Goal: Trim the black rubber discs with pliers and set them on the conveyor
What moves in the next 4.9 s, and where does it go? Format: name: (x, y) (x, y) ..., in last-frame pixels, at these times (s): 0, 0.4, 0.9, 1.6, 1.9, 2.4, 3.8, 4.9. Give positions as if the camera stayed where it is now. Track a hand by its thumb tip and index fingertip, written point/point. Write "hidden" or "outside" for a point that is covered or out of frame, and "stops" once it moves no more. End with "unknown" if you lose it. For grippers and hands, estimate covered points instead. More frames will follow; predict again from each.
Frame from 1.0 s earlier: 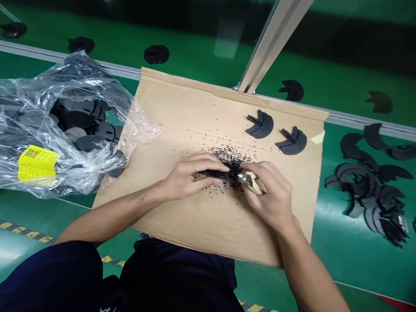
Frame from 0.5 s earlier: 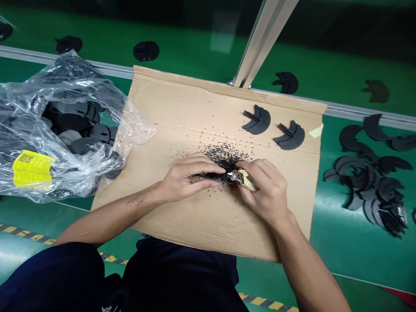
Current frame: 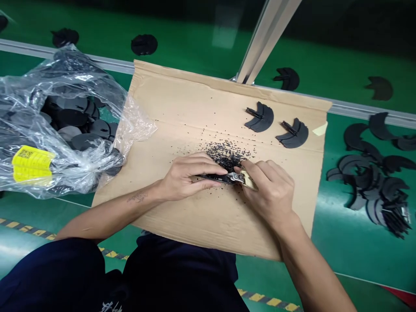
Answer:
cutting pliers with cream handles: (242, 179) (244, 171) (244, 183) (246, 178) (244, 180) (242, 185) (238, 173) (250, 175)
assembled black rubber disc: (214, 178) (213, 179) (215, 172) (221, 180) (222, 184) (221, 190) (179, 52) (179, 52)
black crescent piece with stem: (287, 78) (287, 78) (287, 78) (287, 78) (287, 78) (287, 78) (272, 75) (231, 158)
left hand: (222, 184)/(230, 174) (223, 183)/(234, 171) (220, 176)/(219, 164) (212, 178)/(225, 172) (216, 180)/(227, 177) (216, 184)/(228, 182) (259, 69)/(253, 70) (161, 137)/(160, 144)
right hand: (239, 168)/(238, 165) (245, 166)/(239, 160) (230, 175)/(229, 173) (247, 168)/(239, 164) (243, 169)/(238, 165) (241, 169)/(240, 171) (246, 173)/(247, 172) (249, 171)/(240, 167)

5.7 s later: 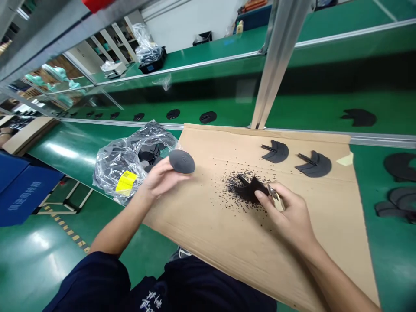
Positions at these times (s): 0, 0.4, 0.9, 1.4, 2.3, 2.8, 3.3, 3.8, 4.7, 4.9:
cutting pliers with cream handles: (276, 198) (274, 199) (269, 199) (266, 200) (263, 203) (267, 207) (260, 217) (258, 222) (258, 206) (256, 204)
black crescent piece with stem: (255, 190) (252, 197) (247, 199) (243, 199) (241, 197) (239, 199) (234, 199) (234, 204) (230, 195) (229, 197)
small black rubber disc: (182, 161) (230, 191) (236, 193) (234, 195) (232, 195) (233, 198) (229, 199) (228, 203) (225, 195) (225, 198)
left hand: (177, 159)/(186, 154) (234, 186)/(235, 179) (237, 190)/(246, 176) (238, 192)/(245, 178) (237, 191)/(244, 181) (241, 200)/(246, 186) (240, 204)/(245, 193) (239, 205)/(244, 197) (238, 202)/(242, 191) (239, 205)/(241, 194)
right hand: (256, 190)/(265, 200) (253, 192)/(265, 203) (249, 194)/(255, 203) (246, 195)/(254, 204) (243, 197)/(250, 205) (247, 200)/(251, 202) (249, 206)/(243, 201) (247, 209)/(241, 204) (251, 202)/(246, 196) (252, 200)/(248, 196)

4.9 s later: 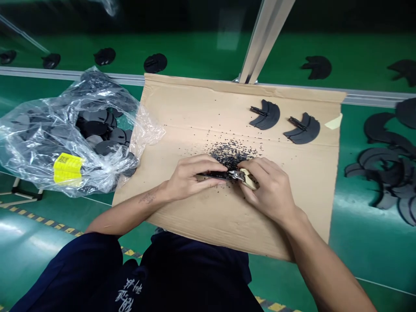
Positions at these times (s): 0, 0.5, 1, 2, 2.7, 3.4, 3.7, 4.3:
cutting pliers with cream handles: (244, 177) (243, 179) (244, 179) (246, 202) (245, 178) (247, 177) (248, 167) (246, 167)
black crescent piece with stem: (214, 175) (216, 179) (215, 178) (227, 175) (225, 180) (225, 180) (215, 163) (205, 55)
small black rubber disc: (210, 175) (212, 179) (210, 178) (222, 174) (219, 179) (219, 180) (209, 162) (200, 55)
left hand: (226, 182)/(228, 170) (226, 187)/(230, 174) (226, 185)/(229, 173) (215, 169)/(228, 167) (218, 177)/(230, 172) (224, 186)/(230, 174) (216, 164)/(221, 153) (198, 48)/(199, 52)
right hand: (240, 172)/(235, 168) (240, 170)/(239, 169) (242, 170)/(241, 176) (237, 183)/(232, 182) (245, 169)/(242, 168) (248, 168)/(244, 173) (257, 167)/(252, 165) (254, 170)/(252, 167)

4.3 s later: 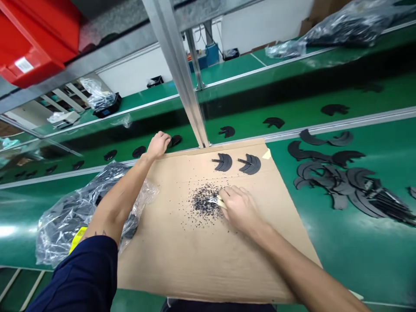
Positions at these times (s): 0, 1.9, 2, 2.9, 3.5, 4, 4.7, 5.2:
cutting pliers with cream handles: (218, 201) (219, 201) (220, 201) (218, 198) (220, 198) (218, 195) (215, 190) (211, 197)
black crescent piece with stem: (174, 140) (158, 147) stops
small black rubber disc: (172, 141) (157, 147) stops
black crescent piece with stem: (227, 132) (227, 132) (227, 132) (227, 132) (227, 132) (227, 132) (175, 142) (197, 197)
right hand: (224, 202)/(222, 200) (222, 200)/(220, 198) (222, 200)/(220, 198) (223, 198)/(220, 196) (224, 196)/(222, 194) (174, 225)/(178, 234) (214, 188)/(208, 186) (196, 197)/(205, 200)

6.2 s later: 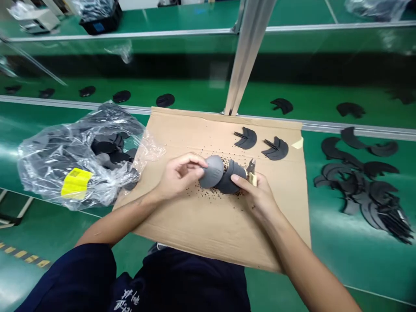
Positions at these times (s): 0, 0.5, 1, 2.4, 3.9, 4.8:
cutting pliers with cream handles: (252, 173) (242, 179) (244, 181) (234, 193) (227, 184) (230, 184)
black crescent piece with stem: (231, 178) (220, 179) (219, 183) (211, 181) (205, 183) (205, 179)
small black rubber disc: (211, 172) (211, 177) (211, 182) (205, 180) (201, 184) (200, 179)
left hand: (204, 169)/(206, 168) (211, 176)/(214, 162) (213, 180)/(218, 175) (214, 185)/(219, 175) (210, 186)/(216, 179) (211, 181)/(211, 171)
right hand: (229, 175)/(230, 172) (219, 179)/(227, 183) (221, 178)/(227, 177) (218, 187)/(219, 186) (223, 187)/(222, 176) (221, 184)/(223, 176)

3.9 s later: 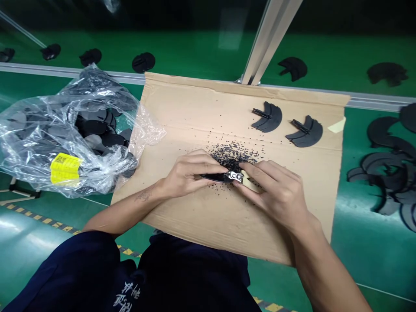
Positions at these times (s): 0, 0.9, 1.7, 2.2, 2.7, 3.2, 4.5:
cutting pliers with cream handles: (242, 178) (246, 178) (252, 176) (243, 182) (242, 185) (246, 175) (266, 171)
black crescent piece with stem: (216, 177) (215, 172) (222, 177) (223, 185) (222, 188) (221, 175) (188, 61)
small black rubber disc: (211, 177) (209, 171) (216, 177) (218, 184) (216, 187) (216, 175) (185, 61)
black crescent piece with stem: (294, 68) (294, 68) (294, 68) (294, 68) (294, 68) (294, 68) (257, 72)
left hand: (222, 181)/(230, 173) (223, 174)/(224, 162) (217, 172)/(229, 169) (221, 183)/(232, 177) (221, 183)/(234, 179) (221, 182)/(239, 174) (262, 48)/(256, 47)
right hand: (236, 180)/(237, 167) (235, 177)/(238, 168) (254, 169)/(249, 164) (245, 175)/(241, 168) (246, 177)/(239, 173) (248, 172)/(245, 169) (271, 170)/(266, 152)

